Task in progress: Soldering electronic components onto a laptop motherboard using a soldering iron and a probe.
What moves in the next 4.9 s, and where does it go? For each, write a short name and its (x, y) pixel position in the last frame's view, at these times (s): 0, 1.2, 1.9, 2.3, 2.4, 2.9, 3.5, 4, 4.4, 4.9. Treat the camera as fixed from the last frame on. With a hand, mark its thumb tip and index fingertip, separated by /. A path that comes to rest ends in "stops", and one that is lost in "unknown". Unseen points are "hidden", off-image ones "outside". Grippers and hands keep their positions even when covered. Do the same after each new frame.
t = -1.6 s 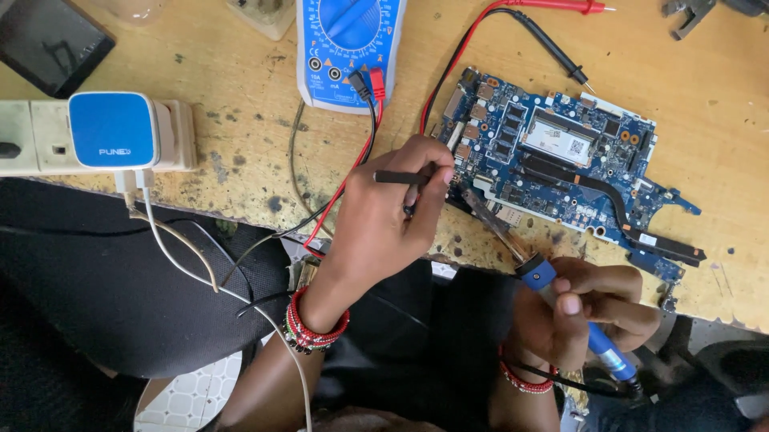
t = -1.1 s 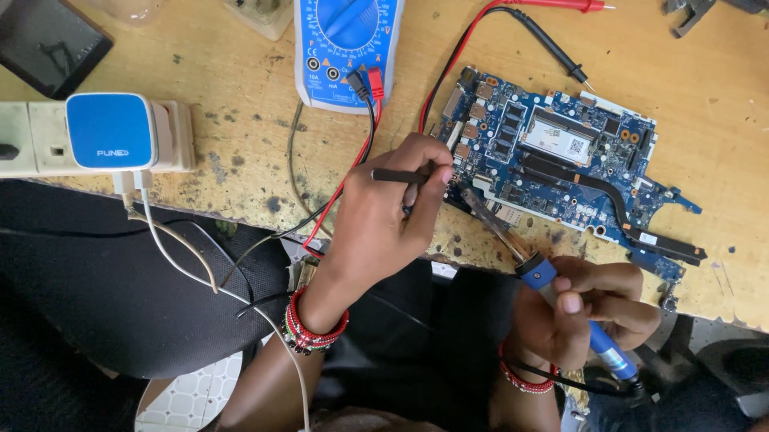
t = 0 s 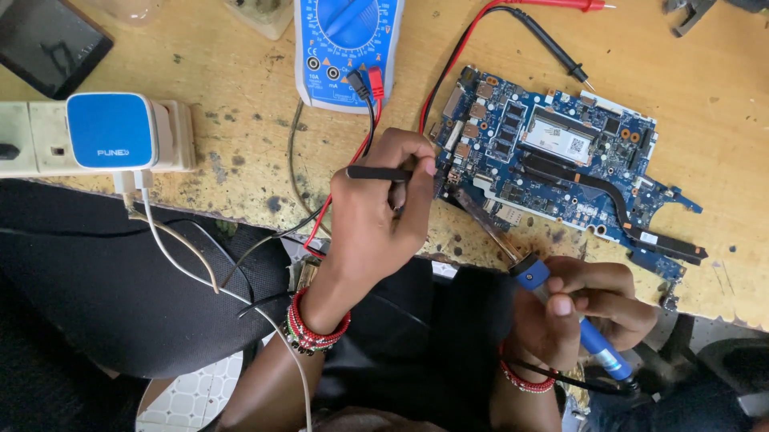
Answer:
blue soldering iron: (552, 295) (549, 295) (546, 294) (546, 294) (546, 295) (545, 295) (545, 295) (541, 295) (536, 297) (533, 296)
right hand: (560, 292)/(585, 312) (557, 295)/(581, 316) (553, 298)/(583, 318) (555, 301)/(574, 317) (554, 300)/(566, 314) (554, 302)/(563, 318) (555, 299)/(562, 318) (551, 303)/(560, 315) (536, 302)/(556, 309) (529, 297)/(552, 308)

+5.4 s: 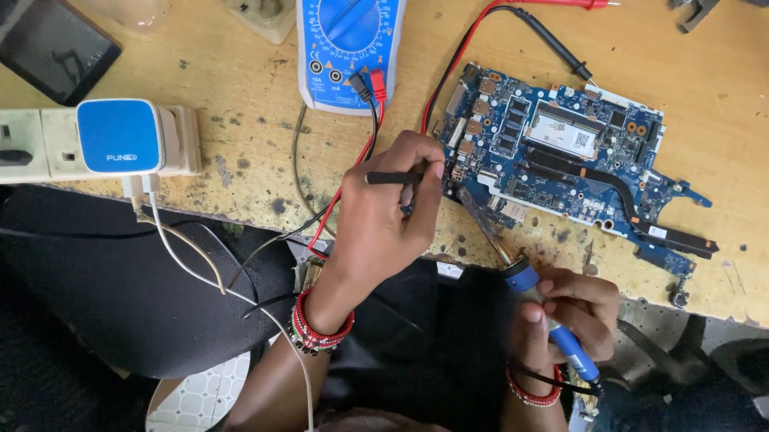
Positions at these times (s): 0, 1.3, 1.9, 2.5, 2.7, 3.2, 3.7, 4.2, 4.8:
blue soldering iron: (535, 294) (534, 295) (544, 298) (540, 295) (540, 295) (544, 294) (549, 293) stops
left hand: (434, 165)/(439, 175) (435, 165)/(437, 178) (435, 168)/(439, 178) (438, 167)/(442, 177) (438, 168)/(441, 177) (438, 168)/(441, 177) (440, 168)/(445, 178) (447, 173)/(450, 181) (447, 172)/(450, 181)
right hand: (536, 305)/(546, 313) (536, 307)/(549, 313) (552, 309)/(565, 321) (544, 299)/(563, 312) (546, 300)/(562, 312) (555, 308)/(568, 312) (565, 297)/(571, 303) stops

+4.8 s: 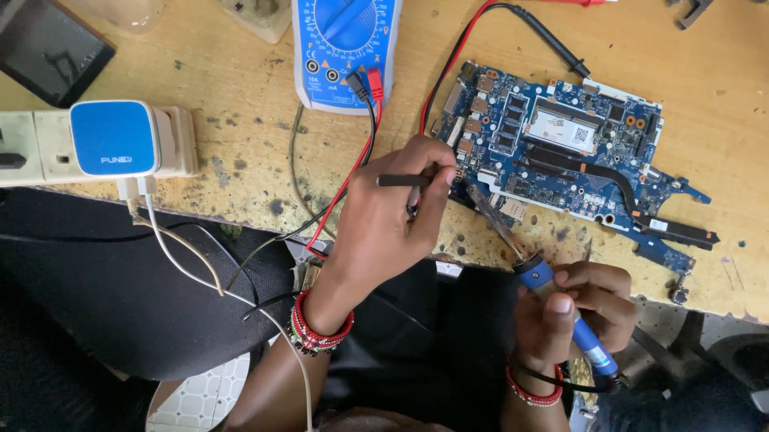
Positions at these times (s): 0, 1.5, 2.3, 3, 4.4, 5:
blue soldering iron: (549, 289) (567, 274) (566, 273) (594, 251) (604, 250) (632, 232)
black tweezers: (415, 180) (416, 180) (415, 180) (415, 181) (403, 170) (410, 174)
left hand: (444, 170)/(447, 179) (443, 171)/(446, 177) (443, 170)/(447, 176) (444, 170)/(447, 176) (437, 160)/(438, 165) (443, 163)/(444, 165)
right hand: (566, 297)/(572, 300) (591, 274)/(594, 279) (588, 271)/(594, 279) (619, 278)/(636, 273) (608, 269)/(646, 258) (652, 252)/(672, 234)

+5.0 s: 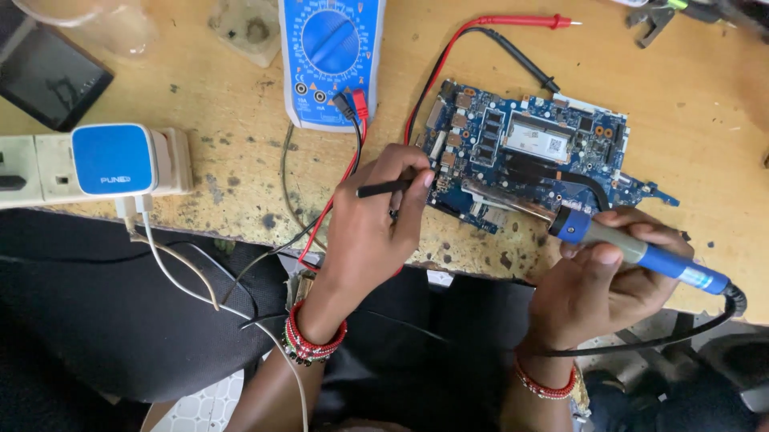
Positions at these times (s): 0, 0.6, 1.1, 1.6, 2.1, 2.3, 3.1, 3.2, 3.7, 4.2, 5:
blue soldering iron: (598, 235) (629, 224) (601, 231) (597, 228) stops
right hand: (615, 252)/(635, 236) (650, 226)/(653, 228) (615, 231)/(629, 228) (614, 231)/(625, 226) (612, 230)/(625, 225) (611, 227)/(623, 226) (602, 222)/(620, 229) stops

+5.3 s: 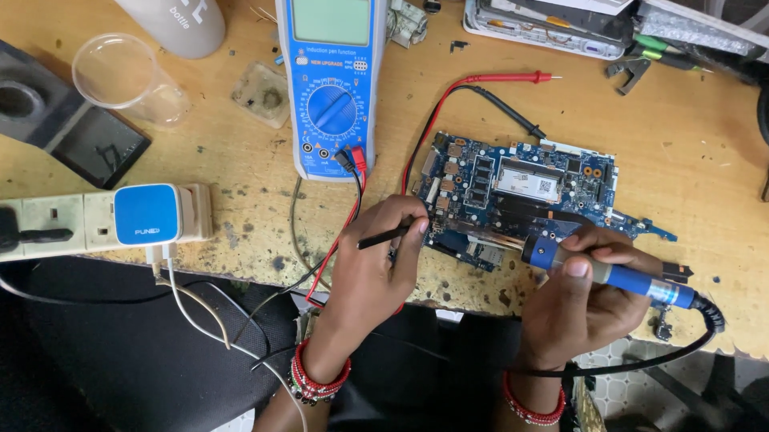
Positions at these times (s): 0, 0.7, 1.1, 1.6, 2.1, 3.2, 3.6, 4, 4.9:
blue soldering iron: (571, 262) (579, 264) (587, 267) (582, 263) (579, 267) (579, 269) (578, 269) (577, 268) (573, 264)
right hand: (580, 258)/(601, 261) (593, 263)/(612, 264) (606, 267)/(622, 268) (599, 261)/(610, 261) (592, 263)/(609, 267) (588, 265)/(610, 271) (589, 266)/(610, 270) (590, 265)/(609, 269) (586, 259)/(601, 262)

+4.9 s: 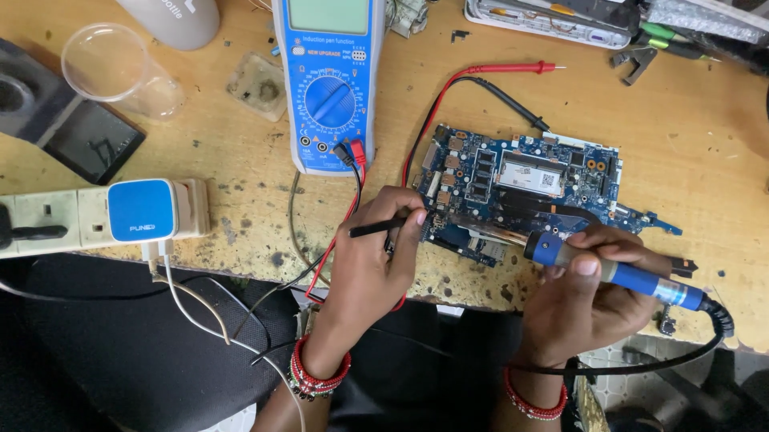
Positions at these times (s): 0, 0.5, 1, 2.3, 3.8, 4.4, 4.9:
right hand: (590, 255)/(606, 257) (589, 253)/(602, 256) (587, 256)/(604, 258) (579, 265)/(605, 262) (587, 255)/(605, 261) stops

